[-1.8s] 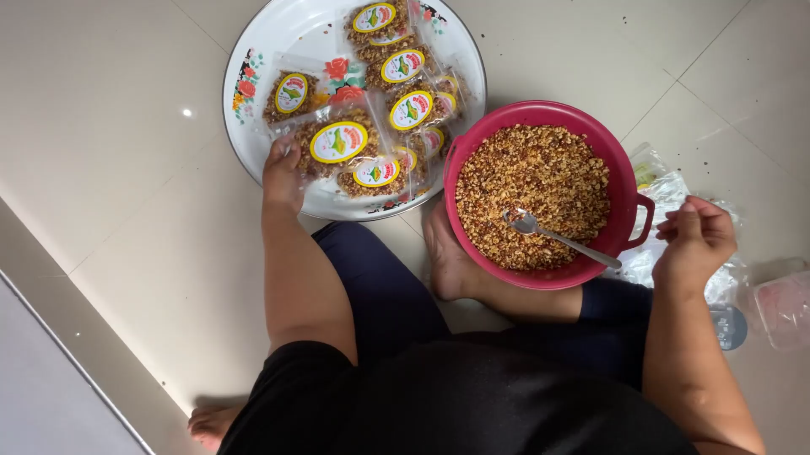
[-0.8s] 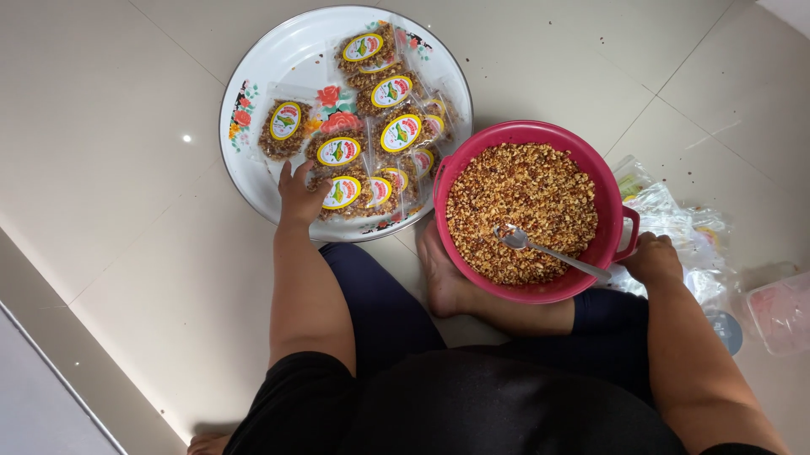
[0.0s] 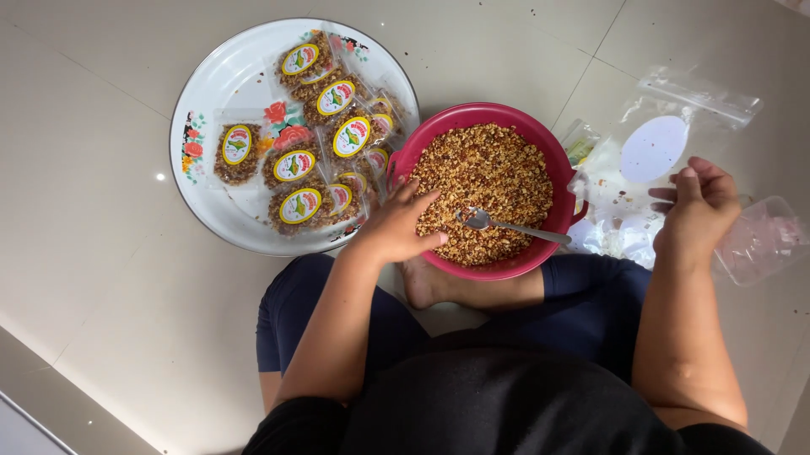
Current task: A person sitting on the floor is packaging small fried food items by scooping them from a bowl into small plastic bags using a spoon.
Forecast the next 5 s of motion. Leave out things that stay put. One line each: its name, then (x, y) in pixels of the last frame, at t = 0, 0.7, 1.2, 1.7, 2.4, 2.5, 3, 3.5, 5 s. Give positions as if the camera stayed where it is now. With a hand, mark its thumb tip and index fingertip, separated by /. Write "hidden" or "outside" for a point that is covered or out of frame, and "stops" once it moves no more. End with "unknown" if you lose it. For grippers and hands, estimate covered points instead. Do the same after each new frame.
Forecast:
clear zip pouch with yellow oval label: (654, 149) (480, 237) (471, 249) (469, 249) (468, 263) (463, 261) (489, 237) (516, 209) (439, 211)
metal spoon: (511, 227) (511, 227) (511, 227) (511, 227) (511, 227) (511, 227) (511, 227) (511, 227) (524, 202)
left hand: (446, 237)/(439, 190) (446, 200)/(493, 168) (441, 197)/(492, 217) (443, 206)/(498, 214) (466, 221)/(507, 235) (457, 210)/(503, 221) (452, 199)/(508, 203) (464, 226)/(471, 189) (412, 175)/(447, 179)
right hand: (690, 175)/(690, 165) (467, 266)/(468, 230) (483, 219)/(500, 190) (491, 209)/(506, 205) (494, 236)/(498, 231) (501, 241)/(507, 243) (522, 221)/(525, 224) (553, 198)/(552, 201) (538, 203)/(544, 190)

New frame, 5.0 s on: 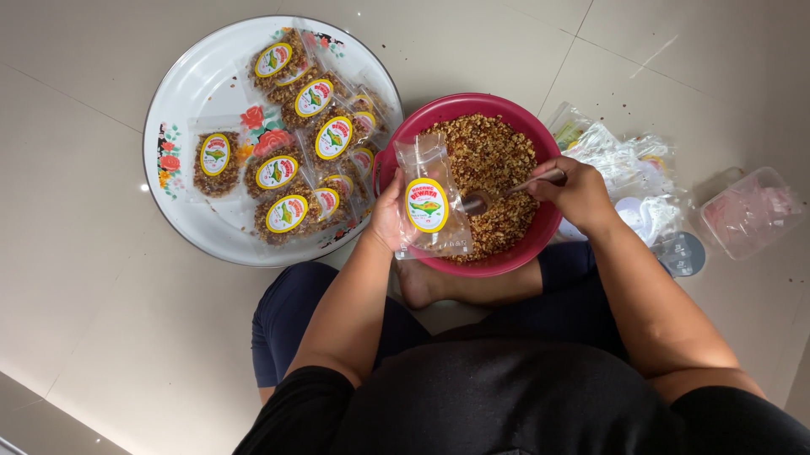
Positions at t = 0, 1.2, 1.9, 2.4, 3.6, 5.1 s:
clear zip pouch with yellow oval label: (428, 205) (447, 209) (454, 217) (453, 217) (449, 214) (455, 221)
metal spoon: (514, 190) (519, 156) (554, 130) (546, 134) (580, 144) (526, 165)
left hand: (396, 170)/(433, 171) (419, 172)/(457, 180) (431, 180)/(466, 189) (429, 178)/(459, 187) (419, 177)/(453, 186) (429, 182)/(466, 188)
right hand: (528, 189)/(533, 176) (562, 139)/(554, 141) (622, 117)/(606, 118) (615, 117)/(600, 117) (628, 118)/(615, 126) (576, 153)/(562, 155)

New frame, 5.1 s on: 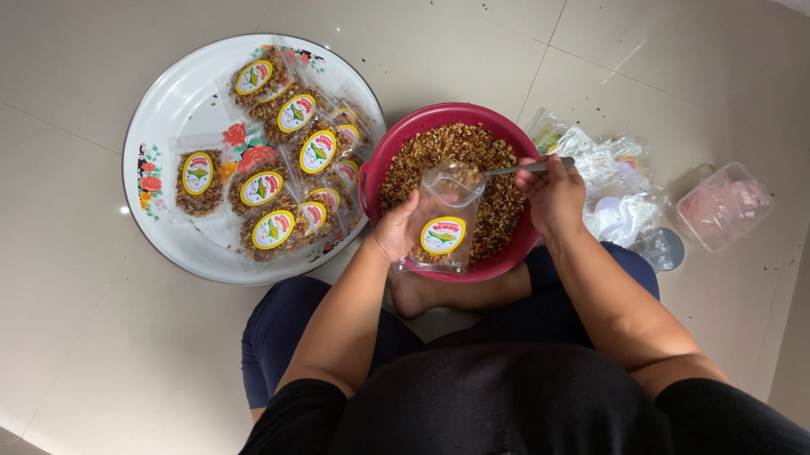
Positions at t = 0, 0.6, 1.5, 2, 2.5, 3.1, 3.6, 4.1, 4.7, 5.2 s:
metal spoon: (509, 171) (546, 142) (544, 147) (544, 147) (545, 150) (552, 136) (499, 178) (490, 192) (549, 141) (542, 147)
left hand: (415, 192)/(452, 196) (418, 192)/(456, 200) (420, 191)/(456, 199) (416, 192)/(454, 200) (419, 191)/(454, 196) (405, 185)/(450, 186) (399, 185)/(439, 181) (408, 186)/(447, 185) (415, 191)/(449, 196) (416, 188)/(453, 190)
right hand: (556, 157)/(544, 160) (613, 131)/(595, 133) (614, 133)/(593, 132) (618, 132)/(598, 131) (619, 135)/(599, 133) (617, 136)/(602, 136) (545, 172)/(535, 173) (524, 180)/(513, 183) (613, 135)/(594, 136) (612, 134)/(591, 135)

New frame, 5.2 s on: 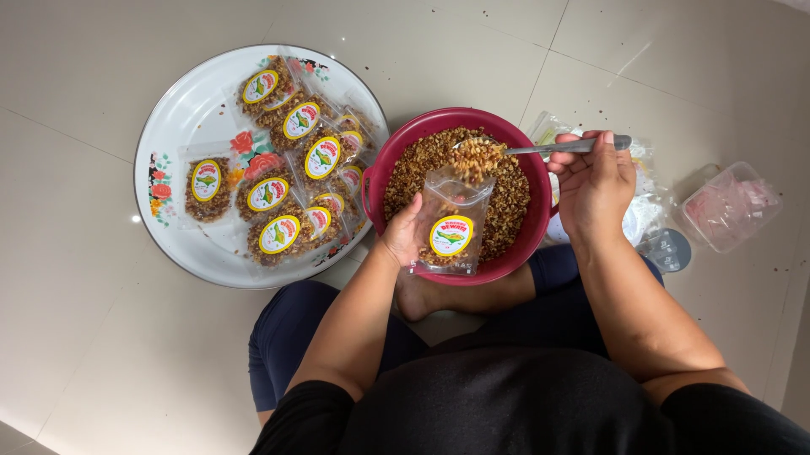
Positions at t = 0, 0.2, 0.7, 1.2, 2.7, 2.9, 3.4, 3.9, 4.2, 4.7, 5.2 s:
metal spoon: (540, 149) (538, 150) (538, 150) (532, 154) (486, 208) (492, 195) (538, 150) (537, 154) (534, 156) (532, 159) (507, 184)
right hand: (610, 135)/(590, 136) (611, 135)/(590, 136) (615, 136)/(594, 135) (598, 141)/(577, 140) (508, 195)/(496, 201) (529, 181)/(514, 186) (604, 139)/(585, 145) (603, 136)/(581, 142) (603, 138)/(580, 144) (599, 142)/(578, 146) (539, 168)/(526, 172)

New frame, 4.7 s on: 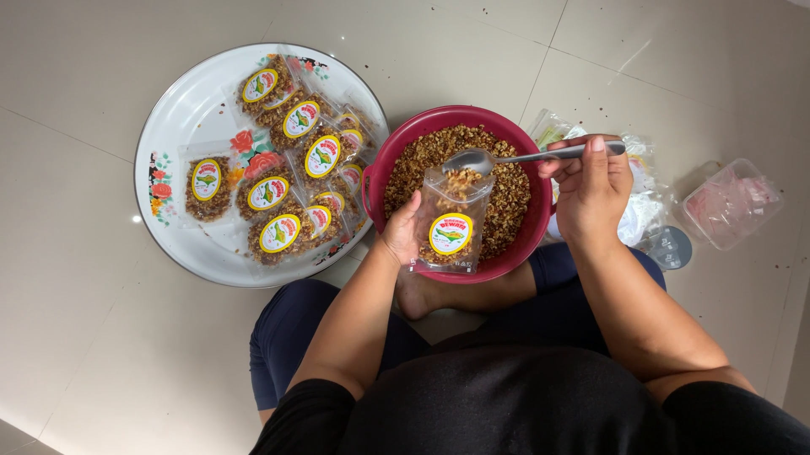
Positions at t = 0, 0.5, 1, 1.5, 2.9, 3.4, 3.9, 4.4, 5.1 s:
clear zip pouch with yellow oval label: (451, 227) (452, 229) (441, 210) (447, 221) (439, 219) (379, 237) (368, 147) (439, 127) (503, 187)
metal spoon: (533, 157) (508, 182) (528, 177) (501, 194) (537, 175) (456, 255) (449, 227) (514, 198) (564, 198)
left hand: (418, 190)/(455, 192) (420, 195)/(455, 198) (414, 196)/(437, 191) (406, 190)/(448, 193) (418, 212)/(438, 206) (364, 234)/(377, 223) (360, 162)/(359, 121) (432, 143)/(425, 102) (507, 188)/(499, 159)
right hand: (600, 139)/(579, 144) (540, 166)/(527, 170) (567, 157)/(556, 163) (540, 175)/(528, 181) (566, 168)/(559, 172) (466, 256)/(466, 251) (453, 237)/(453, 228) (529, 209)/(530, 195) (528, 153)/(524, 151)

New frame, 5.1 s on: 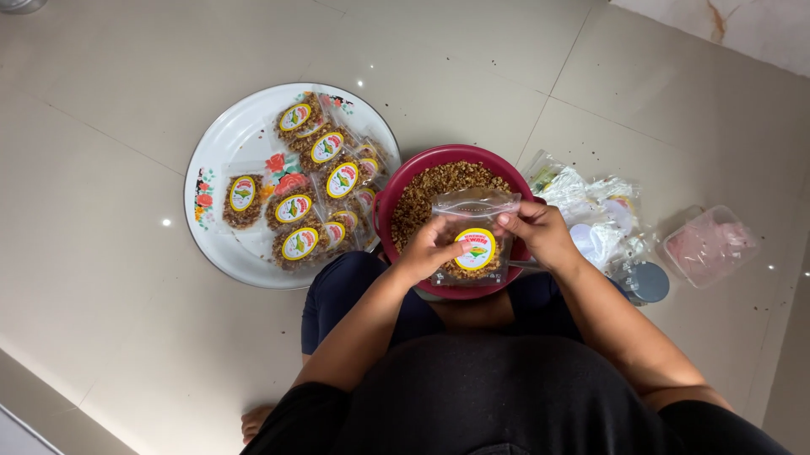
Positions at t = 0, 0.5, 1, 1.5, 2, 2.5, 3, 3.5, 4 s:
left hand: (472, 247)/(470, 221) (474, 217)/(481, 215) (476, 227)/(481, 225) (481, 229)/(480, 224) (471, 225)/(476, 226) (455, 215)/(464, 215) (452, 215)/(461, 218) (473, 228)/(477, 227) (378, 252)/(406, 185)
right hand: (497, 216)/(495, 213) (505, 213)/(508, 220) (489, 224)/(493, 224) (470, 232)/(475, 228) (474, 228)/(479, 226) (502, 220)/(507, 222) (517, 208)/(515, 217) (478, 230)/(492, 228) (484, 263)/(481, 246)

